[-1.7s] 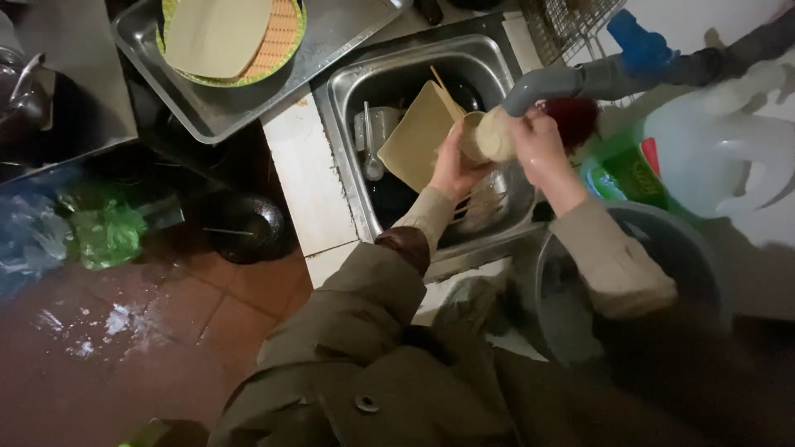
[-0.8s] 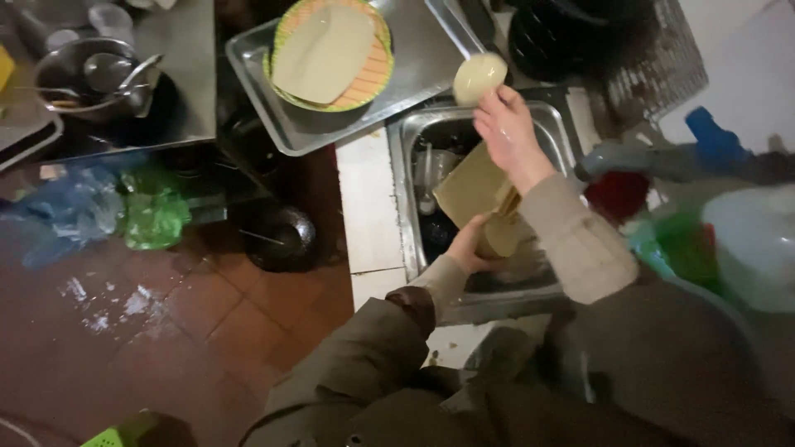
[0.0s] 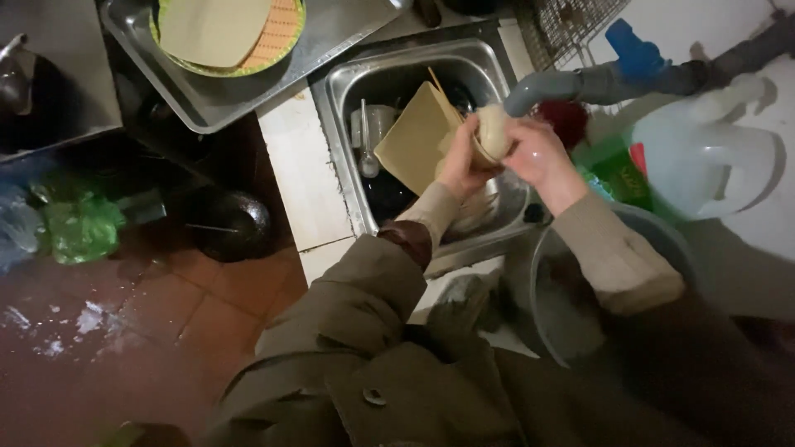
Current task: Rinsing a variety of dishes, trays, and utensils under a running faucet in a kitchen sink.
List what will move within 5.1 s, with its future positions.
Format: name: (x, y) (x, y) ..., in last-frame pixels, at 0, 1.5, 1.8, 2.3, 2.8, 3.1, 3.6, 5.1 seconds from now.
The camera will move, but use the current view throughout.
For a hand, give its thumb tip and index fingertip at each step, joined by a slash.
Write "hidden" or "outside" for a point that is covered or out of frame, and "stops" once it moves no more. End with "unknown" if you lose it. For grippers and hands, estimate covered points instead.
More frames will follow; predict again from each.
small cream bowl: (493, 130) (484, 146) (519, 141) (520, 158) (423, 154) (354, 77) hidden outside
small cream bowl: (481, 148) hidden (496, 147) (498, 124) (415, 164) (344, 88) outside outside
rectangular beige plate: (417, 139) (417, 139) (417, 139) (417, 139) (417, 139) (417, 139) (419, 151) (450, 130)
left hand: (482, 109)/(488, 124) (474, 107)/(488, 129) (484, 110)/(507, 134) (514, 123)/(494, 104) (402, 140)/(405, 146) (329, 51)/(352, 56) (383, 170)/(386, 170) (417, 165)/(424, 147)
right hand: (494, 138)/(494, 140) (485, 164)/(490, 166) (509, 167)/(517, 180) (520, 143)/(517, 139) (412, 189)/(415, 181) (471, 206)/(464, 175) (568, 270)/(566, 259) (489, 135)/(484, 128)

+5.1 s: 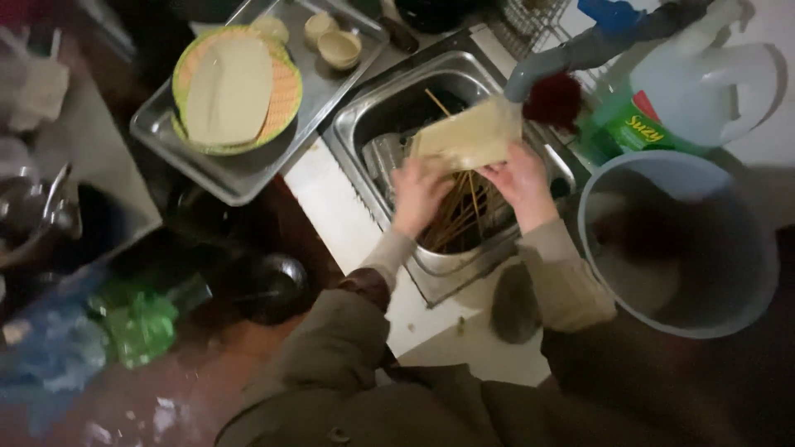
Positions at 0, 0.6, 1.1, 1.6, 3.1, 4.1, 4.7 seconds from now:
rectangular beige plate: (467, 137) (486, 167) (499, 154) (474, 148) (319, 43) stops
small black bowl: hidden hidden hidden hidden (426, 209) (521, 233) (494, 219)
left hand: (448, 177)/(450, 159) (447, 144)/(431, 150) (502, 137)/(500, 128) (427, 148)/(411, 128) (434, 221)/(436, 227) (499, 214)/(506, 207) (487, 220)/(482, 219)
right hand: (507, 129)/(499, 124) (522, 193)/(521, 183) (515, 141)/(513, 152) (524, 165)/(507, 168) unknown

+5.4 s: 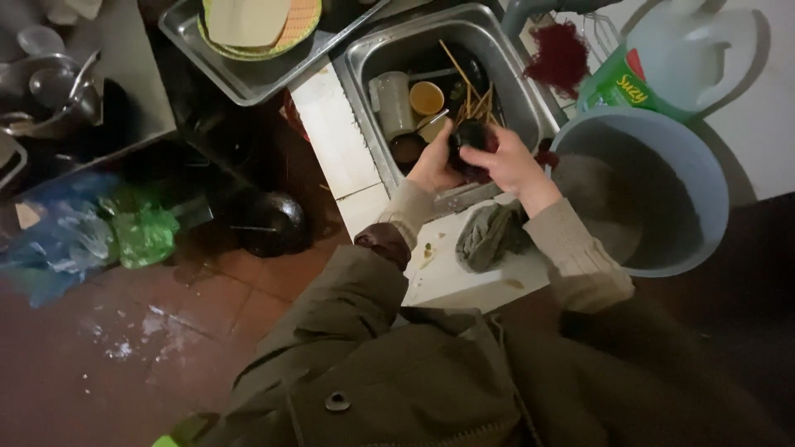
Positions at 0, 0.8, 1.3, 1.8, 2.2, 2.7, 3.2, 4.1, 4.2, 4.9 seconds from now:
small black bowl: (470, 144) (350, 141) stops
small black bowl: (406, 149) (406, 149) (401, 137) (474, 121) (460, 122) (448, 137) (440, 132) (445, 116) (451, 108) (469, 125)
red mesh scrubber: (487, 147) (611, 123) (567, 185) (486, 93) (470, 103) (451, 126) (483, 85) (455, 97) (458, 150) (592, 194)
left hand: (455, 116)/(480, 134) (361, 160)/(365, 156) (420, 146)/(421, 144) (481, 115)/(487, 103) (443, 74)/(487, 105) (440, 101)/(463, 112) (429, 101)/(454, 112) (446, 85)/(448, 84) (465, 95)/(460, 85) (435, 92)/(477, 113)
right hand: (458, 147)/(464, 128) (631, 105)/(630, 93) (584, 201)/(567, 178) (471, 100)/(485, 69) (470, 91)/(491, 60) (429, 130)/(435, 115) (495, 57)/(484, 61) (433, 113)/(444, 107) (437, 121)/(449, 117) (568, 183)/(586, 176)

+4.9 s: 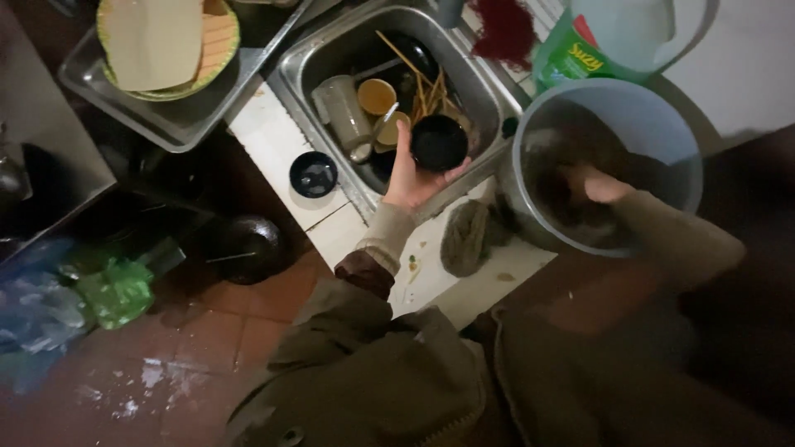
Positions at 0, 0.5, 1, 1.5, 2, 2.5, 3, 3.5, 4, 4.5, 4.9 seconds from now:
small black bowl: (439, 143) (420, 143) (404, 142) (398, 155) (402, 140) (400, 171) (394, 166) (393, 156) (348, 154) (314, 172) (314, 172)
red mesh scrubber: (574, 184) (422, 138) (403, 121) (432, 133) (434, 126) (420, 149) (403, 154) (421, 144) (436, 157) (449, 155) (414, 117)
small cream bowl: (390, 130) (390, 130) (390, 130) (390, 130) (390, 130) (390, 130) (390, 130) (390, 130) (390, 130) (400, 129) (409, 149)
left hand: (396, 118)/(443, 125) (401, 119)/(438, 121) (385, 120)/(413, 124) (379, 129)/(403, 135) (409, 156)/(408, 143) (373, 136)/(404, 143) (384, 141)/(402, 145) (404, 176)/(408, 165) (371, 155)/(358, 146) (408, 143)/(407, 135) (379, 145)/(392, 146)
right hand: (548, 178)/(564, 163) (414, 174)/(421, 153) (388, 146)/(389, 140) (404, 147)/(418, 125) (417, 120)/(427, 113) (396, 164)/(411, 138) (382, 174)/(386, 155) (397, 144)/(411, 134) (419, 146)/(435, 149) (443, 142)/(451, 135) (410, 109)/(410, 119)

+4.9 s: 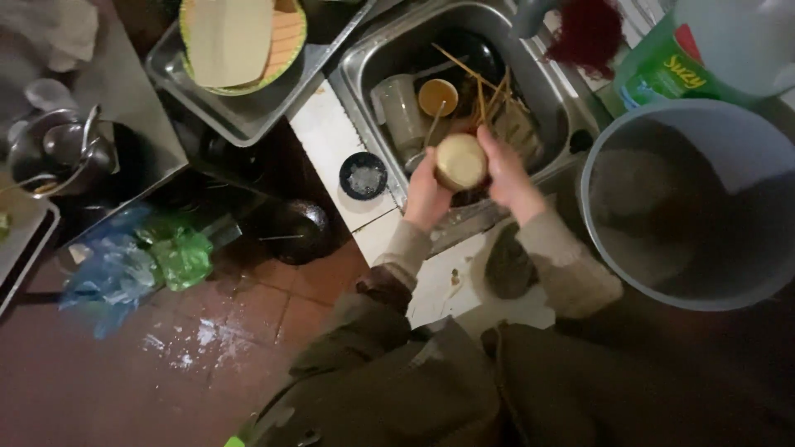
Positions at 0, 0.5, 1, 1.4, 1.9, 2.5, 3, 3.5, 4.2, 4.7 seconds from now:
red mesh scrubber: (470, 130) (485, 169) (470, 149) (464, 183) (476, 184) (478, 177) (499, 195) (483, 133) (507, 141) (466, 205)
small cream bowl: (461, 161) (459, 179) (459, 170) (432, 156) (358, 172) stops
small cream bowl with orange residue: (437, 98) (437, 98) (437, 98) (437, 98) (437, 98) (444, 126) (444, 140) (475, 163) (464, 166) (440, 159)
left hand: (430, 152)/(443, 154) (441, 145)/(462, 156) (467, 174)/(469, 161) (433, 184)/(444, 170) (457, 145)/(452, 134) (444, 136)/(445, 131) (456, 151)/(454, 150) (458, 149)/(468, 146) (439, 139)/(469, 146) (458, 177)/(463, 155)
right hand: (467, 123)/(465, 130) (453, 180)/(461, 156) (457, 150)/(462, 141) (440, 156)/(450, 162) (476, 151)/(496, 159) (479, 150)/(486, 160) (501, 163)/(517, 170) (481, 121)/(483, 130) (473, 121)/(493, 127) (443, 140)/(465, 146)

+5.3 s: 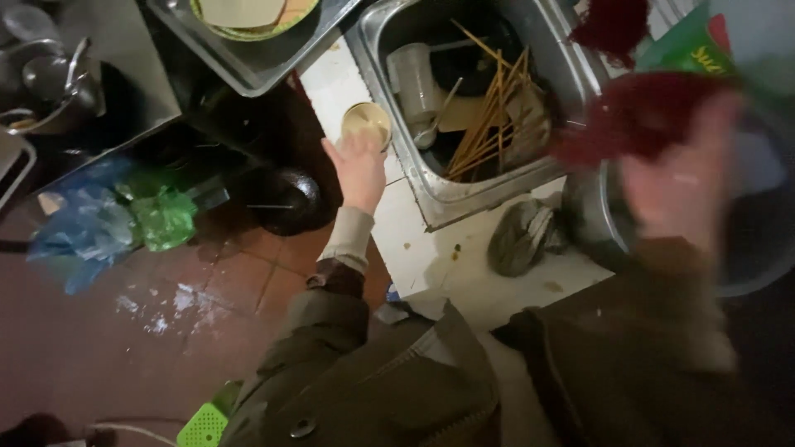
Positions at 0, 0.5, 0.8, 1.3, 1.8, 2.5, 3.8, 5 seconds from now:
red mesh scrubber: (640, 118) (649, 204) (631, 192) (616, 117) (474, 86) (459, 134) (521, 122) (663, 183)
round black plate: hidden hidden (478, 181) (461, 139) (446, 127) (444, 132) (471, 132) (365, 189)
left hand: (373, 158)/(377, 131) (451, 160)/(445, 152) (469, 163)/(471, 155) (458, 133)/(457, 137) (420, 112)/(452, 114) (429, 98)/(464, 109) (457, 169)/(468, 153) (467, 104)/(461, 96)
right hand: (736, 83)/(666, 83) (653, 241)/(658, 171) (623, 207)/(615, 189) (590, 150)/(604, 108) (467, 112)/(467, 92) (473, 159)/(473, 129) (524, 86)/(520, 94) (657, 205)/(662, 161)

